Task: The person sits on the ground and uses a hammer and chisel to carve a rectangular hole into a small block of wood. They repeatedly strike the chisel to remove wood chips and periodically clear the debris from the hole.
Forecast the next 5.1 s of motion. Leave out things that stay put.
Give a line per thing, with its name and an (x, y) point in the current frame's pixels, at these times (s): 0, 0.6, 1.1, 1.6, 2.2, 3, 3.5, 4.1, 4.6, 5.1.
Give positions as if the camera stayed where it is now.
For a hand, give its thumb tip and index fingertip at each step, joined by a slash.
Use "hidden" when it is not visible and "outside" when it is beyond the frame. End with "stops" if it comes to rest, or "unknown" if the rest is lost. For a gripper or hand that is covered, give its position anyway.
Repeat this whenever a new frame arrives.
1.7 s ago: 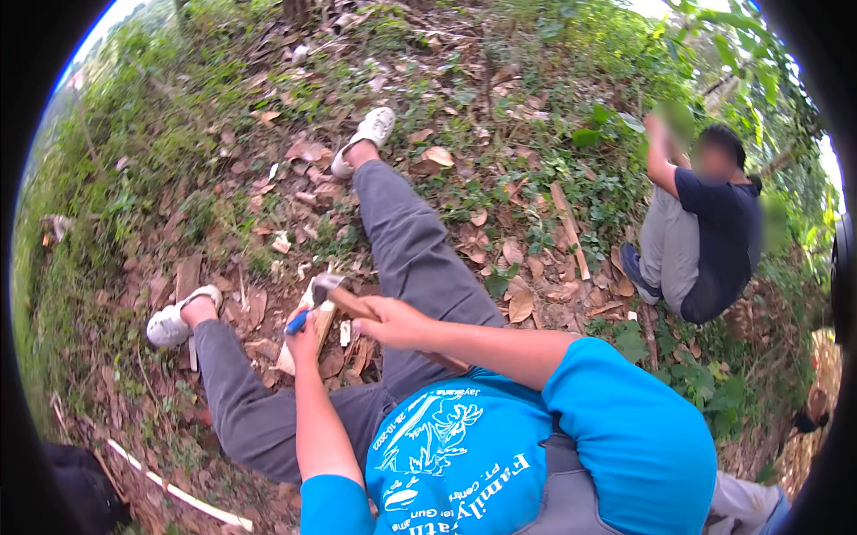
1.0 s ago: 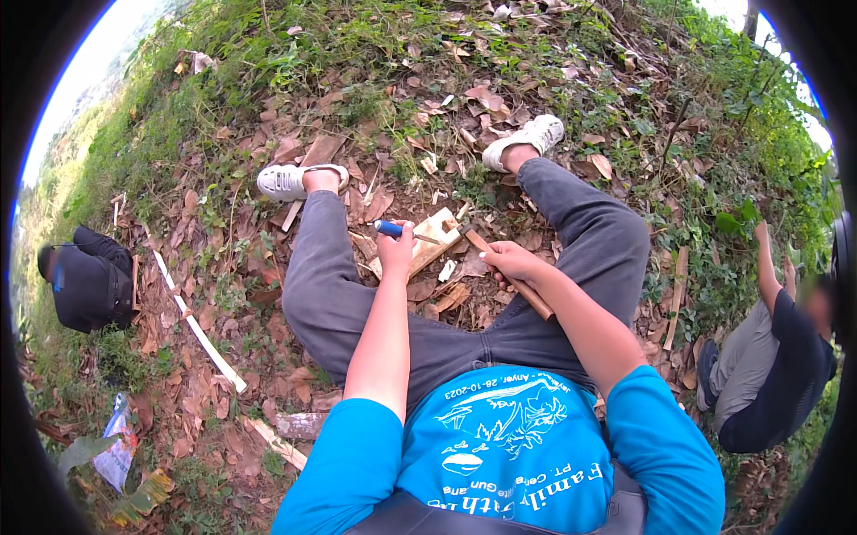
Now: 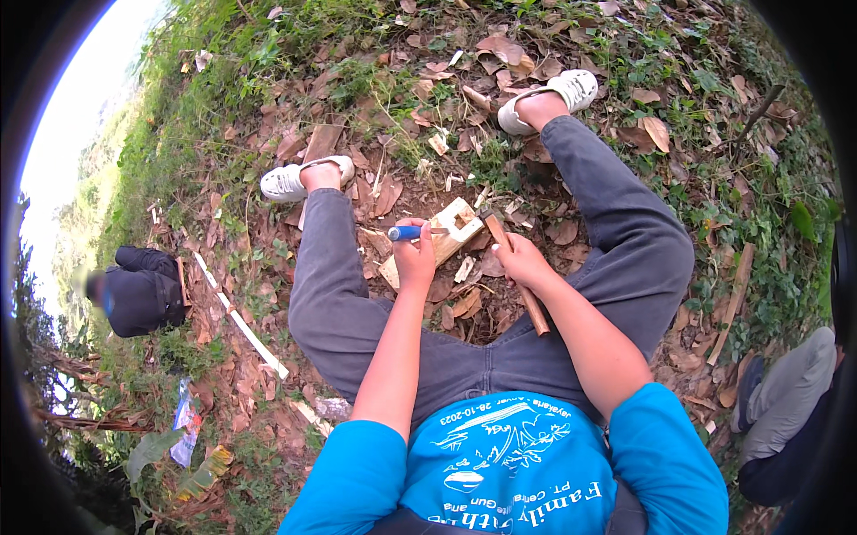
claw hammer with wooden handle: (513, 265) (512, 261) (513, 268) (499, 249) (431, 282) (405, 302) (409, 301) (397, 320) (392, 309) (405, 299)
left hand: (430, 224)/(423, 224) (429, 229)/(424, 224) (441, 236)/(434, 230) (448, 228)/(440, 221) (447, 232)/(440, 221) (443, 230)/(434, 227) (443, 229)/(434, 226) (437, 229)/(429, 225) stops
right hand: (494, 246)/(495, 246) (495, 243)/(496, 243) (493, 245)/(495, 247) (480, 240)/(476, 220) (425, 300)/(421, 255) (404, 313)/(403, 276) (404, 306)/(404, 275) (396, 325)/(392, 286) (384, 329)/(382, 289) (388, 316)/(387, 279)

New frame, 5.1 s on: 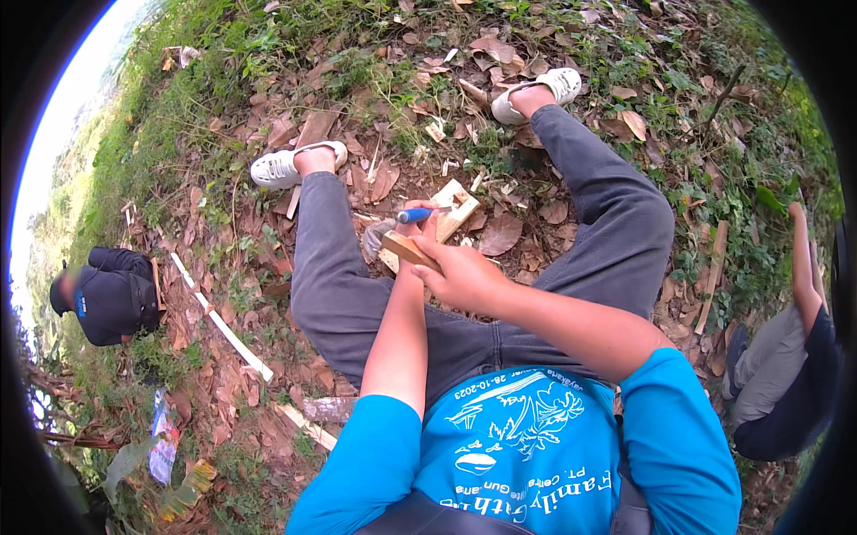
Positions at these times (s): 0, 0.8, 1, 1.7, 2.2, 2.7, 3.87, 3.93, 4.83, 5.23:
claw hammer with wooden handle: (424, 262) (501, 252) (530, 238) (540, 247) (539, 246) (537, 248) (446, 184) (428, 194) (394, 251) (377, 304)
chisel with blue handle: (427, 213) (418, 212) (411, 218) (375, 197) (400, 192) (399, 195) (411, 198) (413, 198) (412, 207) (410, 205)
left hand: (432, 211)/(425, 207) (429, 201)/(423, 204) (420, 203)/(417, 210) (370, 175)/(373, 179) (403, 167)/(409, 185) (402, 171)/(409, 187) (413, 176)/(424, 191) (414, 173)/(423, 189) (407, 183)/(417, 197) (403, 179)/(416, 194)
right hand: (408, 279)/(404, 244) (490, 243)/(480, 229) (517, 212)/(510, 210) (526, 219)/(523, 216) (523, 223)/(525, 224) (521, 224)/(527, 229) (441, 214)/(431, 162) (420, 226)/(403, 163) (389, 267)/(371, 222) (379, 324)/(341, 270)

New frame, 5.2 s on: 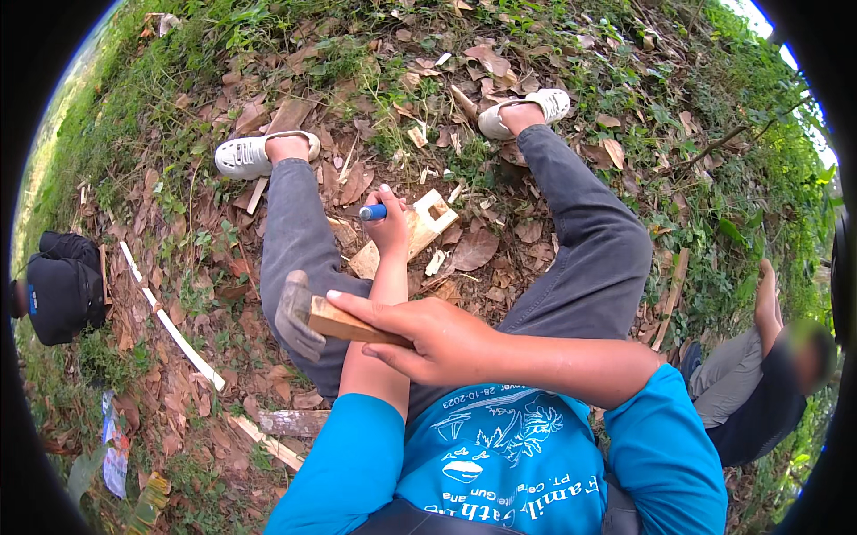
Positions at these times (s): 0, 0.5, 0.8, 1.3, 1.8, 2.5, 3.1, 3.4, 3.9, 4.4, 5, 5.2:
claw hammer with wooden handle: (375, 330) (397, 280) (384, 312) (403, 287) (406, 266) (427, 249) (419, 253) (420, 306) (427, 282) (421, 291) (403, 242) (380, 258)
chisel with blue handle: (388, 211) (399, 213) (386, 205) (396, 204) (397, 208) hidden hidden (377, 198) (392, 201) stops
right hand: (374, 351)/(335, 290) (393, 299)/(373, 247) (382, 343)/(350, 271) (402, 319)/(380, 242) (404, 286)/(388, 228) (411, 251)/(405, 197) (411, 265)/(405, 212) (416, 327)/(395, 272) (419, 298)/(407, 246) (413, 307)/(400, 257) (400, 261)/(388, 199) (384, 277)/(369, 214)

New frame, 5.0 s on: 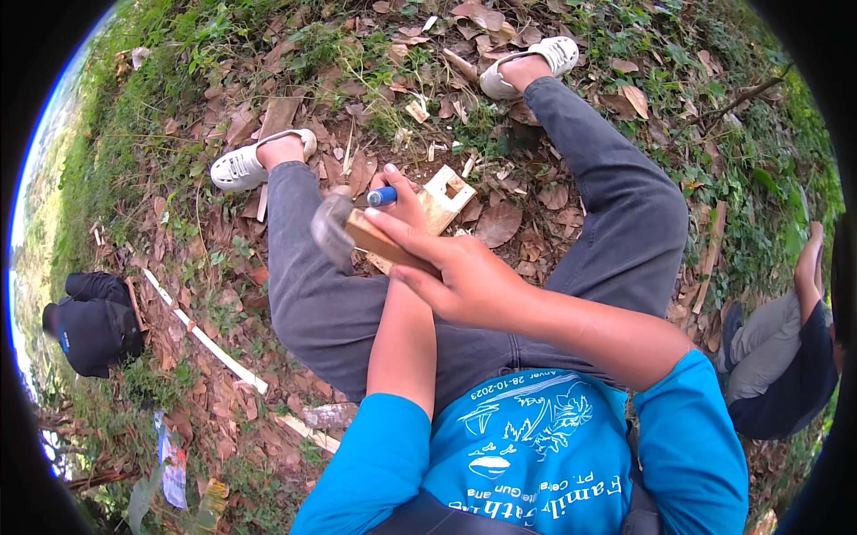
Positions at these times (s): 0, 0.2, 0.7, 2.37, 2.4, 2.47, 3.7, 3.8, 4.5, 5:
claw hammer with wooden handle: (399, 254) (377, 276) (393, 268) (389, 313) (389, 317) (402, 282) (427, 288) (429, 282) (525, 269) (586, 316)
chisel with blue handle: (396, 194) (396, 194) (386, 204) (410, 200) (410, 200) (404, 203) (407, 206) (417, 202) (376, 211) (398, 360)
left hand: (389, 164)/(403, 181) (389, 165)/(404, 182) (375, 177)/(391, 188) (406, 174)/(417, 191) (406, 173)/(417, 191) (404, 172)/(418, 189) (403, 178)/(413, 193) (415, 175)/(422, 190) (336, 191)/(348, 210) (278, 355)/(322, 388)
right hand: (401, 275)/(373, 210) (386, 294)/(357, 230) (389, 289)/(368, 231) (401, 329)/(370, 260) (400, 335)/(366, 266) (415, 293)/(398, 234) (430, 319)/(404, 247) (430, 315)/(405, 235) (503, 267)/(493, 241) (544, 334)/(553, 286)

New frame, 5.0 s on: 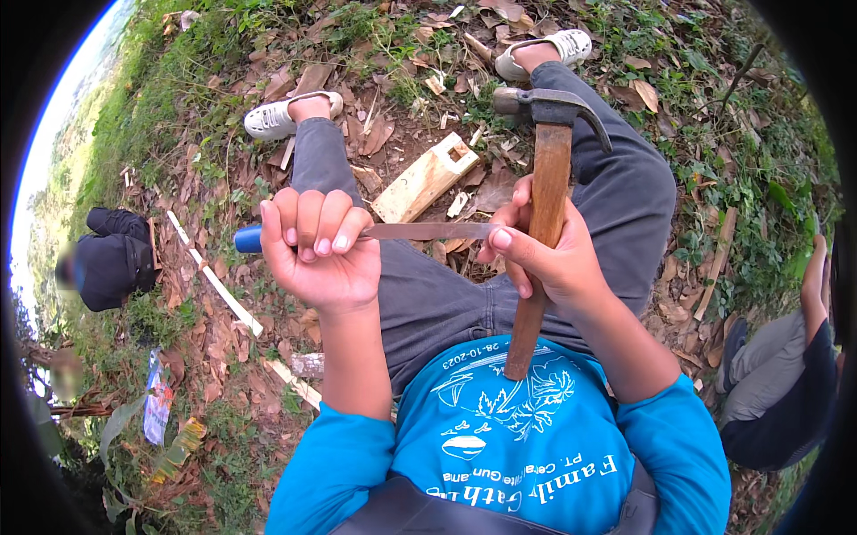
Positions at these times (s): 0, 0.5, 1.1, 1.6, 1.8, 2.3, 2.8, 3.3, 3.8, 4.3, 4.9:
claw hammer with wooden handle: (544, 225) (547, 251) (534, 254) (528, 242) (535, 232) (514, 212) (534, 204) (542, 203) (539, 207) (529, 209) (527, 227)
chisel with blue handle: (359, 233) (346, 279) (333, 297) (329, 314) (327, 291) (483, 208) (521, 177) (523, 180) (525, 182) (506, 191) (450, 176)
left hand: (262, 202)/(289, 244) (231, 258)/(272, 297) (227, 282)/(272, 314) (228, 313)/(284, 338) (229, 293)/(277, 316) (511, 214)/(478, 185) (554, 323)/(565, 301) (450, 164)/(443, 158) (449, 202)/(449, 166) (503, 215)/(509, 198) (437, 184)/(440, 178)
right hand: (496, 231)/(513, 197) (499, 257)/(510, 228) (479, 270)/(499, 235) (482, 242)/(500, 214) (488, 233)/(504, 207) (482, 216)/(487, 192) (508, 185)/(516, 179) (511, 174)/(526, 174) (508, 175)/(522, 177) (498, 185)/(508, 184) (518, 193)/(527, 183)

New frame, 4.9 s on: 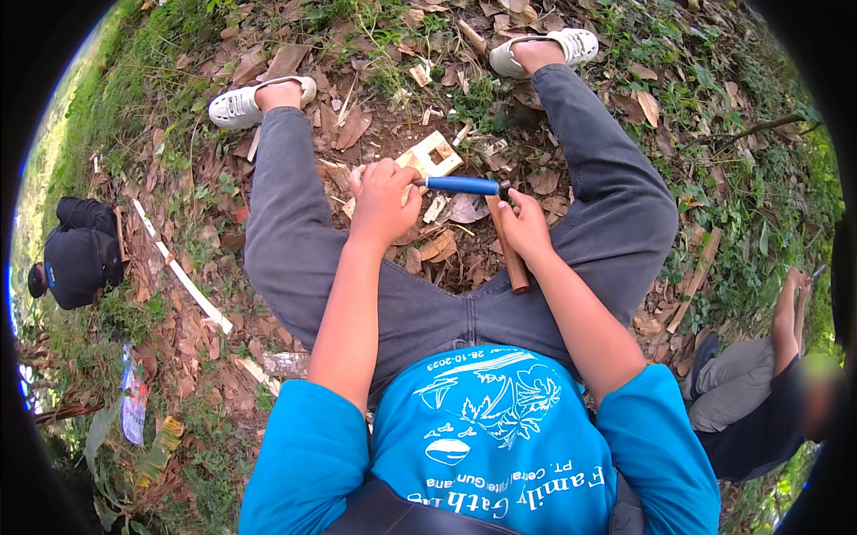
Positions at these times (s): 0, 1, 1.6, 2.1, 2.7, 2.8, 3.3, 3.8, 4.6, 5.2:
chisel with blue handle: (428, 183) (478, 207) (459, 220) (450, 224) (457, 200) (455, 199) (455, 195) (449, 199) (463, 216) (458, 203)
pale wood block with rectangular hole: (403, 178) (417, 201) (417, 203) (413, 203) (423, 202) (424, 201) (423, 201) (423, 202) (423, 202) (425, 211)
left hand: (415, 194)/(418, 187) (429, 226)/(388, 193) (409, 193)/(391, 197) (414, 191)/(392, 186) (406, 196)/(402, 198) (409, 196)/(404, 198) (409, 196)/(405, 195) (409, 198)/(402, 199) (408, 189)/(396, 188) (432, 204)/(396, 193)
right hand: (500, 204)/(510, 191) (479, 222)/(479, 197) (476, 238)/(472, 216) (464, 237)/(456, 220) (471, 215)/(466, 195) (469, 215)/(464, 198) (467, 206)/(464, 193) (459, 215)/(458, 204) (459, 230)/(466, 206) (464, 221)/(459, 194)

